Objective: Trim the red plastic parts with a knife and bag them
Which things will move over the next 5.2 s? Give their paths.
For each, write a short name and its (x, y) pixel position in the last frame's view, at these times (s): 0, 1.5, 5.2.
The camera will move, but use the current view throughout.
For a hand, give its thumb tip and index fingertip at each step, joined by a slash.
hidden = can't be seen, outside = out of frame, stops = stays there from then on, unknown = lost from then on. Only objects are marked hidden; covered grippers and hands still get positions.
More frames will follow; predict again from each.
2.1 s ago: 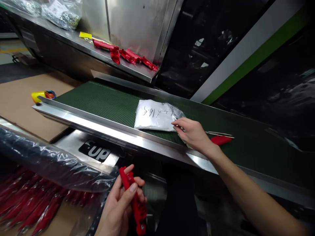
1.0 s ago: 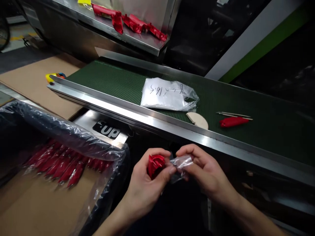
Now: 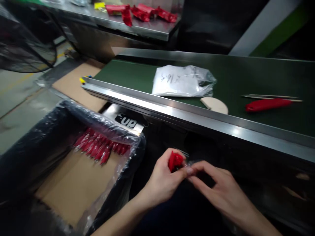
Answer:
red plastic part: (176, 161) (166, 170) hidden
red plastic part: (268, 105) (268, 105) (276, 104)
small clear plastic bag: (190, 168) (157, 168) hidden
left hand: (194, 170)/(185, 163) (153, 149)/(155, 153) unknown
right hand: (189, 175)/(187, 176) (195, 208)/(174, 191) (304, 114)/(314, 99)

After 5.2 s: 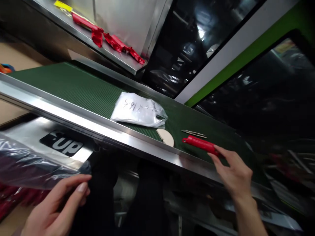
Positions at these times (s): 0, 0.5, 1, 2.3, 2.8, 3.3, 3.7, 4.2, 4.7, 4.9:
red plastic part: (201, 144) (174, 184) (159, 184) hidden hidden (109, 229) (114, 223) outside (116, 226) outside
small clear plastic bag: hidden hidden hidden hidden hidden (149, 166) (133, 204) (133, 209) (143, 208) (149, 202)
right hand: (212, 154)/(215, 146) (197, 199)/(228, 200) (181, 188)/(184, 169) (145, 119)/(147, 119) (156, 112)/(159, 113) (161, 177)/(156, 184) (143, 214)/(137, 210) (139, 216)/(138, 220) (147, 210)/(152, 217) (144, 223)/(141, 223)

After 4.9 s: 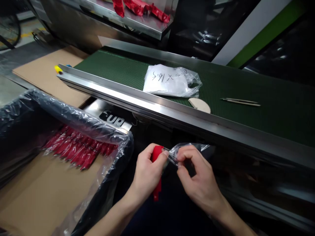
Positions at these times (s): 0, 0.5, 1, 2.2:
red plastic part: (157, 170) (167, 166) (190, 152) (160, 153)
small clear plastic bag: (185, 151) (171, 159) (160, 166) (142, 152)
left hand: (166, 150)/(164, 158) (167, 171)/(169, 160) (159, 156)/(157, 154) (155, 159)/(159, 160)
right hand: (181, 165)/(179, 162) (171, 168)/(168, 167) (213, 164)/(209, 160) (177, 171)/(171, 164)

